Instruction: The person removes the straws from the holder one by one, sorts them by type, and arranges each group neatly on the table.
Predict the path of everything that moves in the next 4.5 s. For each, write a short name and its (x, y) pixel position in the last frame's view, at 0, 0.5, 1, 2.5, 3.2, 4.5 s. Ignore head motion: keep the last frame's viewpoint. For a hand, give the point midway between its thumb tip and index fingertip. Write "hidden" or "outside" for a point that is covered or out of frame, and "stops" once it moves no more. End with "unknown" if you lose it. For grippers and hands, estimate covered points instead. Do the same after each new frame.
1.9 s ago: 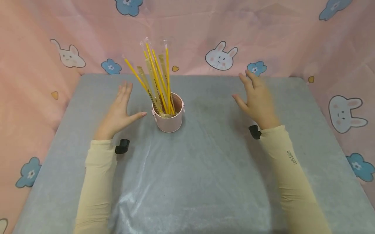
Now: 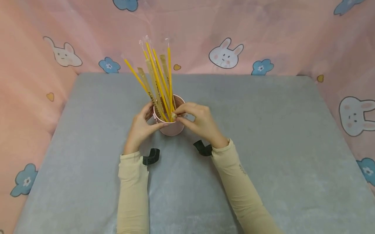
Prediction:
brown paper-wrapped straw: (177, 116) (187, 108) (198, 103) (257, 89) (239, 94) (201, 122)
right hand: (181, 117) (195, 108) (205, 103) (263, 85) (247, 89) (205, 109)

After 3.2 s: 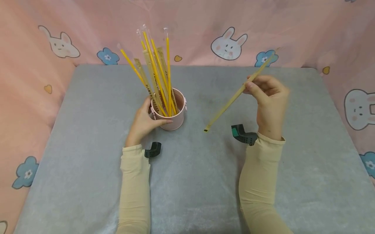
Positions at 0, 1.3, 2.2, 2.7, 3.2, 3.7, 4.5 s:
brown paper-wrapped straw: (243, 88) (203, 116) (202, 121) stops
right hand: (251, 82) (207, 103) (206, 107) stops

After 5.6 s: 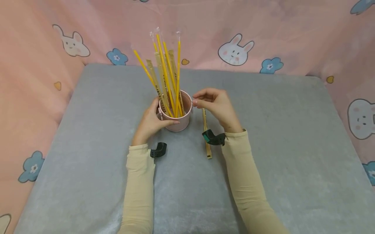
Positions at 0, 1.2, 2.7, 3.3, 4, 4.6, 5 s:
brown paper-wrapped straw: (159, 92) (159, 92) (171, 86) (188, 80) (224, 68) (234, 81) (235, 96)
right hand: (198, 100) (170, 95) (177, 93) (194, 87) (225, 76) (237, 89) (238, 101)

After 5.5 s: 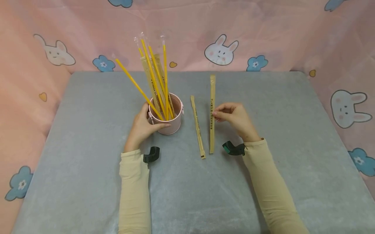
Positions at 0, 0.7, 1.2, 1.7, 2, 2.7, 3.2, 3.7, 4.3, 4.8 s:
brown paper-wrapped straw: (212, 114) (207, 120) (205, 122) (204, 125) (204, 125) (203, 126) (203, 126) (201, 126) (199, 130) (199, 130)
right hand: (218, 113) (212, 116) (209, 119) (207, 120) (207, 120) (207, 121) (207, 120) (208, 121) (206, 114) (193, 97)

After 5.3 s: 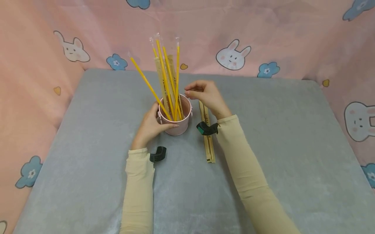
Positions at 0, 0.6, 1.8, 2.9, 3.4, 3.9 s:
brown paper-wrapped straw: (176, 86) (177, 87) (184, 79) (207, 68) (222, 69) (228, 94)
right hand: (191, 92) (182, 87) (189, 77) (214, 65) (232, 66) (235, 89)

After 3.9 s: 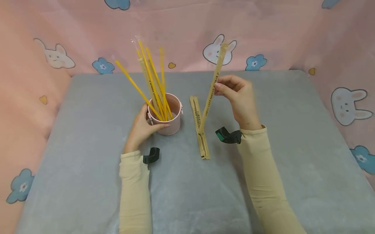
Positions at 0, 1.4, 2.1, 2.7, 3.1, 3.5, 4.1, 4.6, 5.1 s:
brown paper-wrapped straw: (213, 90) (209, 124) (207, 127) (207, 129) (207, 129) (208, 129) (207, 154) stops
right hand: (219, 85) (212, 112) (210, 116) (209, 117) (209, 117) (209, 117) (209, 113) (194, 104) (170, 95)

